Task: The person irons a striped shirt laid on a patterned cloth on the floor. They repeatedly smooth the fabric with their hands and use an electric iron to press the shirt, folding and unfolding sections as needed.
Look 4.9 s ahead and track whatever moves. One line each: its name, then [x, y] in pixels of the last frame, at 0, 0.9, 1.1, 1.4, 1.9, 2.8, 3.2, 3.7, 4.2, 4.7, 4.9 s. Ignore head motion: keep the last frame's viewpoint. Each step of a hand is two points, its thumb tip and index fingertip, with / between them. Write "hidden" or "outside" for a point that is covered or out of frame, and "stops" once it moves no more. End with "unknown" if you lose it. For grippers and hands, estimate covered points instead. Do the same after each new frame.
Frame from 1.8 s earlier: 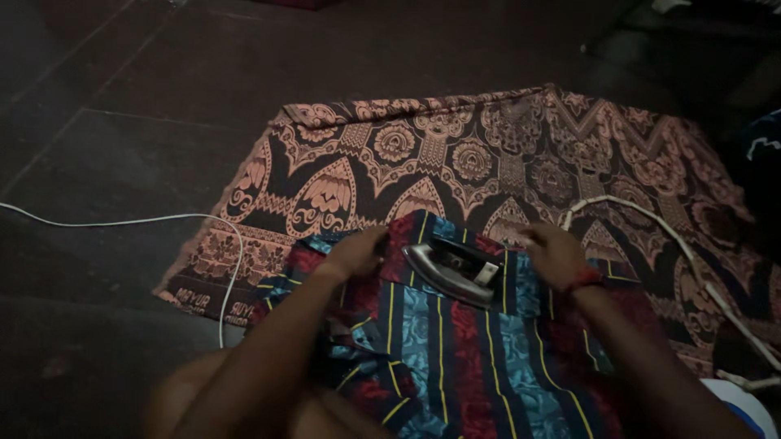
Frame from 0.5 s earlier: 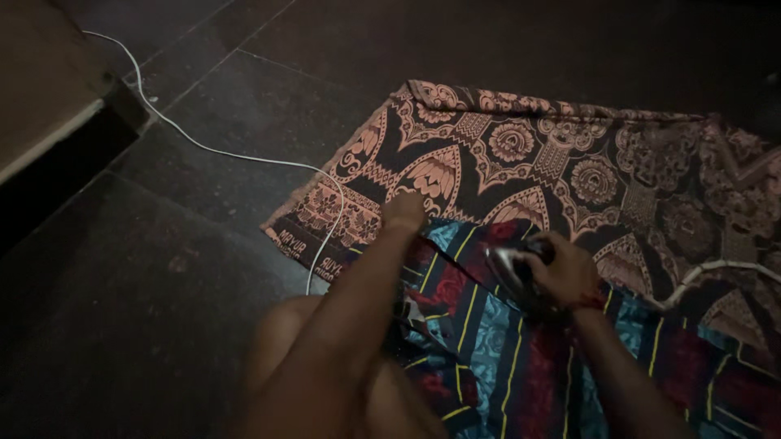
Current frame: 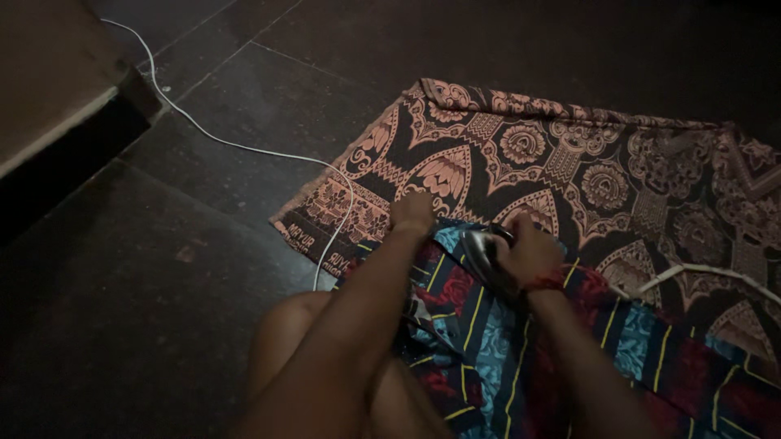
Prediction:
striped red and blue shirt: [531, 360] [539, 357] [539, 356] [527, 361] [554, 367] stops
electric iron: [498, 260] [558, 280] [572, 281] [582, 292] [658, 325] [719, 350] [719, 350] [683, 344] [734, 374] [744, 384] [739, 375]
left hand: [425, 211]/[423, 209] [428, 217]/[427, 215] [430, 216]/[429, 214] [426, 212]/[421, 212] [443, 214]/[438, 199] [597, 281]/[602, 244] [595, 290]/[598, 252] [586, 296]/[582, 258] [591, 293]/[588, 254] stops
right hand: [492, 237]/[510, 227] [559, 248]/[577, 251] [579, 254]/[598, 257] [586, 270]/[600, 270] [659, 304]/[675, 306] [768, 352]/[764, 356] outside [672, 320]/[677, 305] [724, 334]/[755, 358] [720, 349]/[752, 354] [719, 339]/[750, 361]

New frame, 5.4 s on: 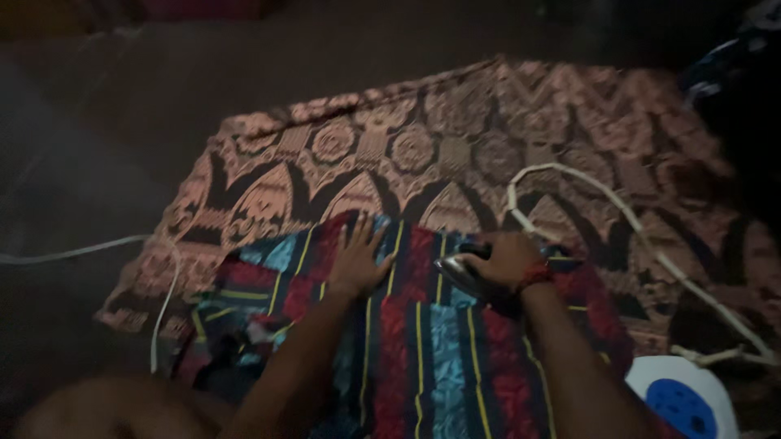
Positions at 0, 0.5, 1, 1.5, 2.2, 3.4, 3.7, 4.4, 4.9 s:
electric iron: [483, 276] [467, 270] [456, 268] [433, 265] [353, 258] [321, 249] [315, 264] [338, 241] [427, 257]
left hand: [394, 256]/[383, 223] [394, 258]/[383, 225] [346, 263]/[341, 224] [325, 266]/[320, 226] [287, 246]/[291, 230] [249, 257]/[247, 255] [253, 256]/[244, 254] [247, 254]/[237, 256] [247, 252]/[235, 255]
right hand: [461, 259]/[484, 251] [447, 255]/[468, 247] [435, 253]/[452, 244] [412, 246]/[429, 236] [334, 248]/[355, 236] [298, 232]/[327, 230] [283, 248]/[306, 236] [313, 223]/[343, 222] [404, 238]/[428, 231]

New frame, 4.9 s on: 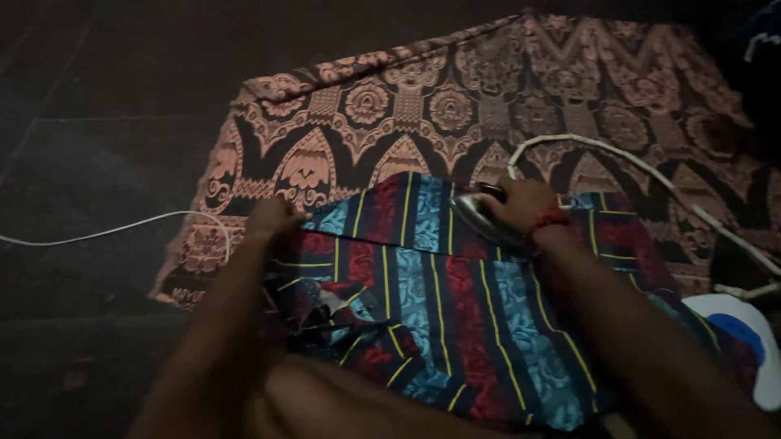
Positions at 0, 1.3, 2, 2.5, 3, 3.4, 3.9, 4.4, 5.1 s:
striped red and blue shirt: [458, 305] [456, 288] [465, 305] [447, 297] [451, 260] [451, 32] [447, 63] [437, 186] [412, 175]
electric iron: [498, 217] [713, 229] stops
left hand: [307, 219]/[292, 223] [284, 200]/[275, 199] [301, 214]/[305, 227] [306, 212]/[301, 227] [276, 169]/[285, 173] outside [225, 117]/[243, 122] [321, 274]/[299, 280] [258, 246]/[245, 241]
right hand: [479, 199]/[497, 191] [562, 242]/[573, 214] [586, 227]/[589, 186] [580, 216]/[596, 184] [609, 199]/[614, 182] [676, 90]/[685, 79] [663, 126]/[667, 121] [588, 244]/[602, 241] [579, 216]/[599, 214]

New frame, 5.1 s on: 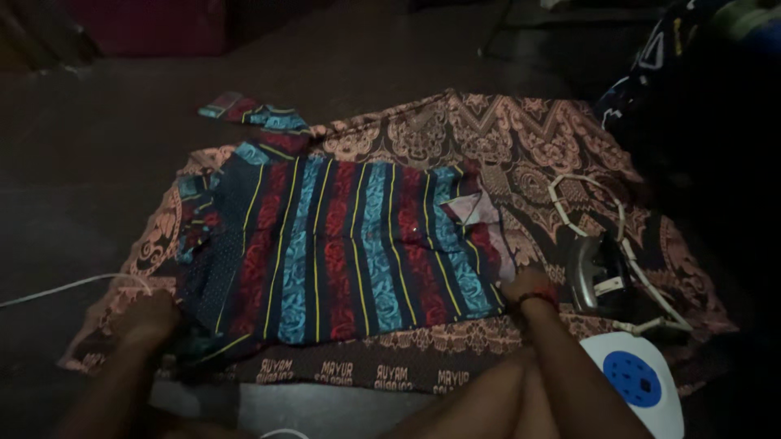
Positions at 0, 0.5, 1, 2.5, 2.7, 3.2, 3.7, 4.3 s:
electric iron: [600, 274] [600, 274] [600, 274] [600, 274] [600, 274] [600, 274] [614, 280] [585, 272]
left hand: [185, 327]/[173, 322] [382, 278]/[371, 270] [494, 236]/[491, 227] [501, 229]/[499, 224] [504, 226]/[503, 219] [510, 246]/[504, 231] [372, 324]/[378, 293] [306, 299]/[289, 267]
right hand: [501, 283]/[520, 279] [500, 273]/[514, 273] [511, 269]/[517, 265] [520, 285]/[536, 293] [526, 309]/[541, 319] [540, 316]/[551, 316] [600, 239]/[628, 233] [586, 262]/[594, 246]

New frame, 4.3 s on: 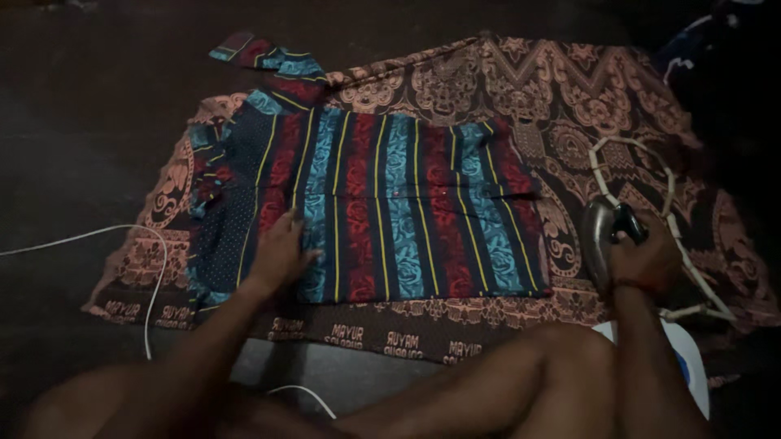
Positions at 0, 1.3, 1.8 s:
electric iron: [616, 244] [390, 259] [437, 233]
right hand: [622, 236]/[634, 219] [364, 234]/[403, 250] [414, 202]/[453, 216]

